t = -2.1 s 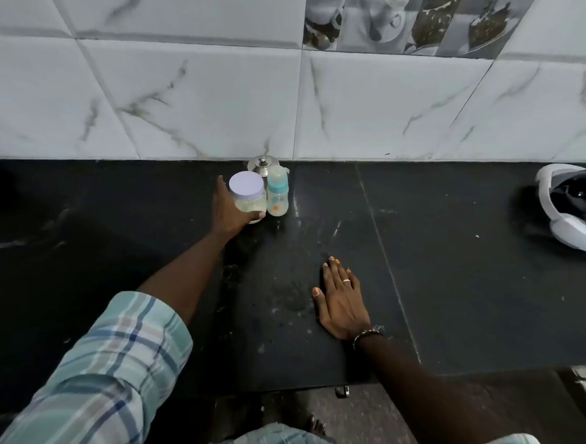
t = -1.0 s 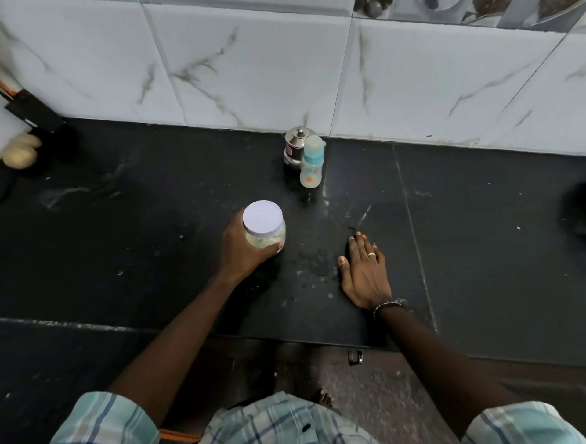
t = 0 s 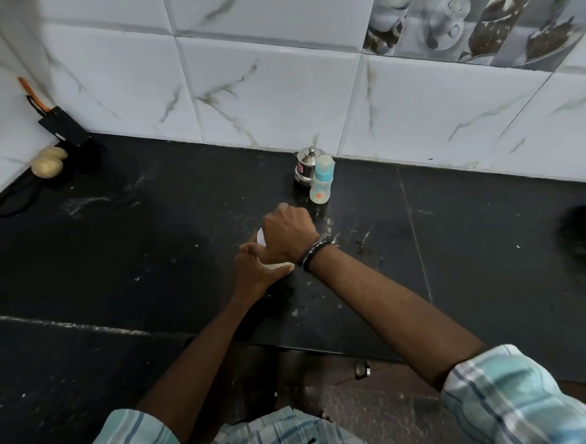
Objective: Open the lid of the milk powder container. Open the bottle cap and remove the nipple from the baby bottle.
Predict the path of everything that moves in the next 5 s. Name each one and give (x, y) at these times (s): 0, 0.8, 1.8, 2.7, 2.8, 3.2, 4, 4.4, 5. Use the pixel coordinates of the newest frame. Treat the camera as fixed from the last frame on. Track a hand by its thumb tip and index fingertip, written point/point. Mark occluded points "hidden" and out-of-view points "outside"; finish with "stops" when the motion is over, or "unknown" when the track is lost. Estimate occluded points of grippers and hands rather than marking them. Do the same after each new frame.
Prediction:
lavender jar lid: (266, 238) (271, 239) (267, 243) (304, 298) stops
baby bottle: (320, 189) (320, 189) (320, 189) (320, 189) (320, 189) (320, 189) (319, 189) (321, 194) (346, 248)
clear bottle cap: (325, 164) (325, 164) (325, 164) (325, 164) (325, 164) (325, 164) (324, 163) (327, 167) (356, 224)
teal ring with nipple: (323, 174) (323, 174) (323, 174) (323, 174) (323, 174) (323, 174) (322, 173) (325, 176) (354, 232)
right hand: (243, 243)/(275, 227) (266, 258)/(261, 222) (267, 250)/(257, 230) (306, 319)/(312, 309) (303, 324)/(310, 314) (322, 245)/(326, 251) (313, 183)/(330, 168) (317, 186)/(329, 174) (346, 244)/(354, 227)

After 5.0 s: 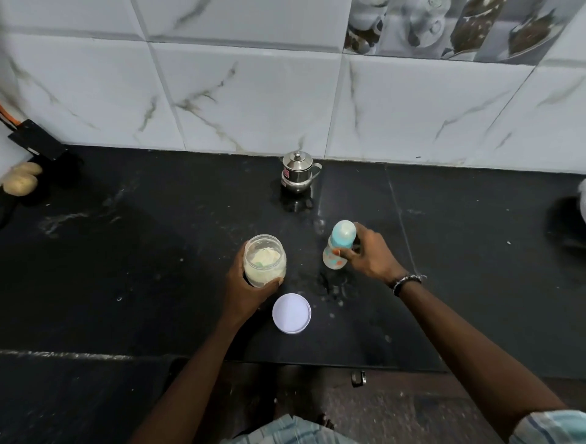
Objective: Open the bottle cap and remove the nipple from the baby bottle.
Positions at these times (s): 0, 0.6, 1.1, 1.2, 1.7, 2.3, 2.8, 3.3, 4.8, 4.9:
baby bottle: (336, 255) (341, 269) stops
clear bottle cap: (344, 231) (350, 246) (350, 247) (349, 247) hidden hidden (375, 249) (391, 279) (393, 285) (393, 285)
teal ring with nipple: (342, 239) (348, 254) (348, 255) (348, 255) (345, 255) stops
left hand: (280, 283)/(255, 246) (314, 278)/(264, 234) (347, 275)/(345, 249) (348, 274)/(345, 252) (359, 273)/(346, 260) (361, 269)/(353, 252) (362, 264)/(350, 245) (362, 265)/(347, 247) (354, 275)/(346, 256) (354, 276)/(346, 255)
right hand: (335, 251)/(343, 233) (338, 267)/(346, 245) (339, 268)/(345, 244) (336, 270)/(345, 245) (332, 239)/(345, 240) (347, 250)/(339, 242) (366, 268)/(358, 224) (382, 294)/(401, 261) (337, 255)/(350, 245) (345, 259)/(342, 246)

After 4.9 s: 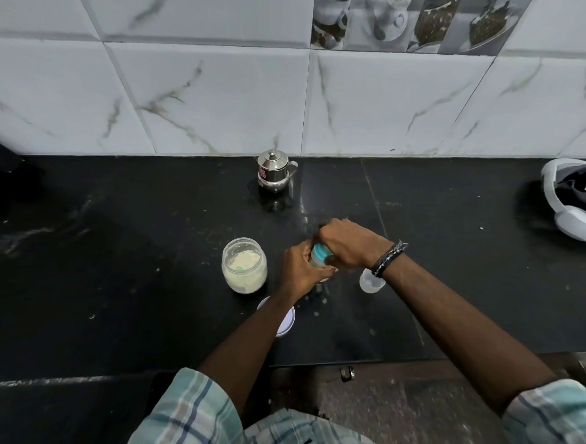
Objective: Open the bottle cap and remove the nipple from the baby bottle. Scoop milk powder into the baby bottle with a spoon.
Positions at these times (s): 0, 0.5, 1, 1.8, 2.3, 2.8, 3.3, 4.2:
teal ring with nipple: (321, 251) (358, 267) (358, 311) stops
left hand: (336, 272)/(327, 252) (336, 271)/(327, 248) (339, 271)/(324, 240) (339, 283)/(309, 238) (331, 267)/(290, 219) (263, 285)/(209, 245) (266, 279)/(238, 245) (266, 281)/(233, 245)
right hand: (325, 257)/(321, 244) (353, 282)/(345, 253) (359, 330)/(357, 298) (361, 335)/(357, 294) (355, 237)/(359, 224) (248, 246)/(249, 241) (249, 258)/(247, 253) (235, 265)/(241, 249)

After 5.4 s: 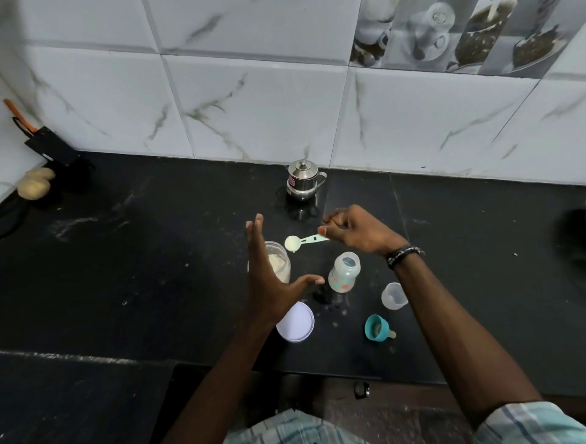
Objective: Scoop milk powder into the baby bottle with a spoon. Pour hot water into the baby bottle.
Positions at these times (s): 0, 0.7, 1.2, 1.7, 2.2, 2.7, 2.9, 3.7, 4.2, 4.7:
pale green measuring spoon: (304, 242) (367, 253) (353, 261) (351, 261) (351, 261) (352, 249) (353, 244) (354, 221) (267, 257) hidden
left hand: (323, 276)/(260, 219) (365, 288)/(333, 245) (362, 283)/(349, 259) (361, 284)/(348, 261) (361, 283)/(347, 260) (361, 283)/(346, 261) (361, 284)/(347, 262) (365, 285)/(333, 242) (284, 300)/(280, 292) (240, 277)/(242, 273)
right hand: (319, 230)/(346, 240) (383, 247)/(402, 263) (357, 252)/(367, 241) (357, 250)/(359, 246) (351, 257)/(358, 249) (355, 253)/(359, 252) (357, 253)/(364, 254) (375, 209)/(388, 230) (269, 242)/(292, 245) (276, 258)/(278, 250)

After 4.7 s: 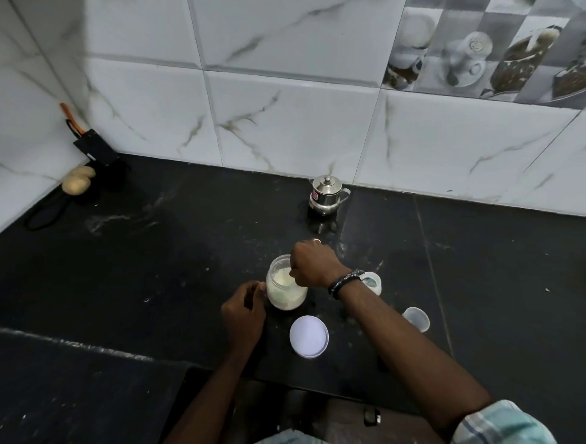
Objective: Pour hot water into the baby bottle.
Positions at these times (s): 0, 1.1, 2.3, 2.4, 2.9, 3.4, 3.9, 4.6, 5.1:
small lidded steel pot: (326, 195) (325, 193) (379, 218) (393, 226) (422, 261) (412, 268) (404, 268) (394, 266) (388, 263)
left hand: (258, 286)/(260, 282) (258, 280)/(260, 285) (254, 280)/(259, 283) (286, 279)/(288, 288) (383, 304)/(356, 261) (378, 304)/(370, 279) stops
right hand: (295, 271)/(297, 263) (342, 189)/(345, 194) (403, 214)/(409, 227) (419, 218)/(423, 234) (448, 246)/(456, 261) (427, 253)/(438, 260) (414, 253)/(426, 255) (406, 252)/(418, 250) (399, 255)/(413, 254)

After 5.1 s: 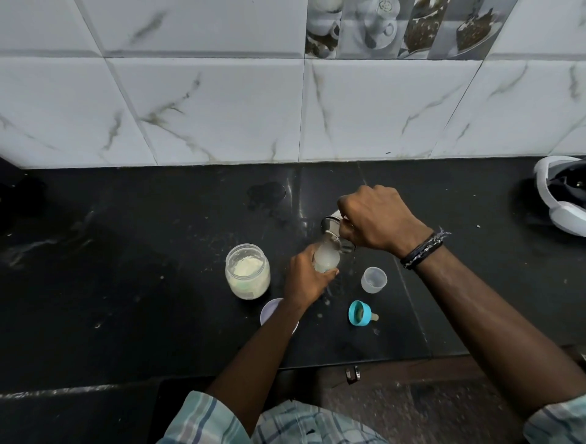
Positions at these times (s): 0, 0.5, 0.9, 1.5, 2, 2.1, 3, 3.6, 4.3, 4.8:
small lidded steel pot: (337, 231) (334, 228) (334, 226) (333, 225) (332, 225) (332, 225) (333, 225) (333, 225) (351, 232) (355, 224)
left hand: (339, 272)/(325, 251) (338, 272)/(325, 251) (339, 271)/(324, 249) (338, 272)/(325, 247) (338, 272)/(324, 250) (338, 273)/(325, 250) (339, 272)/(323, 249) (338, 272)/(323, 248) (338, 273)/(325, 249) (344, 276)/(315, 236)
right hand: (346, 221)/(358, 218) (341, 221)/(353, 218) (340, 222)/(353, 219) (335, 223)/(347, 224) (332, 221)/(345, 224) (331, 221)/(344, 224) (335, 224)/(347, 224) (332, 223)/(345, 224) (363, 218)/(370, 221) (371, 208)/(379, 214)

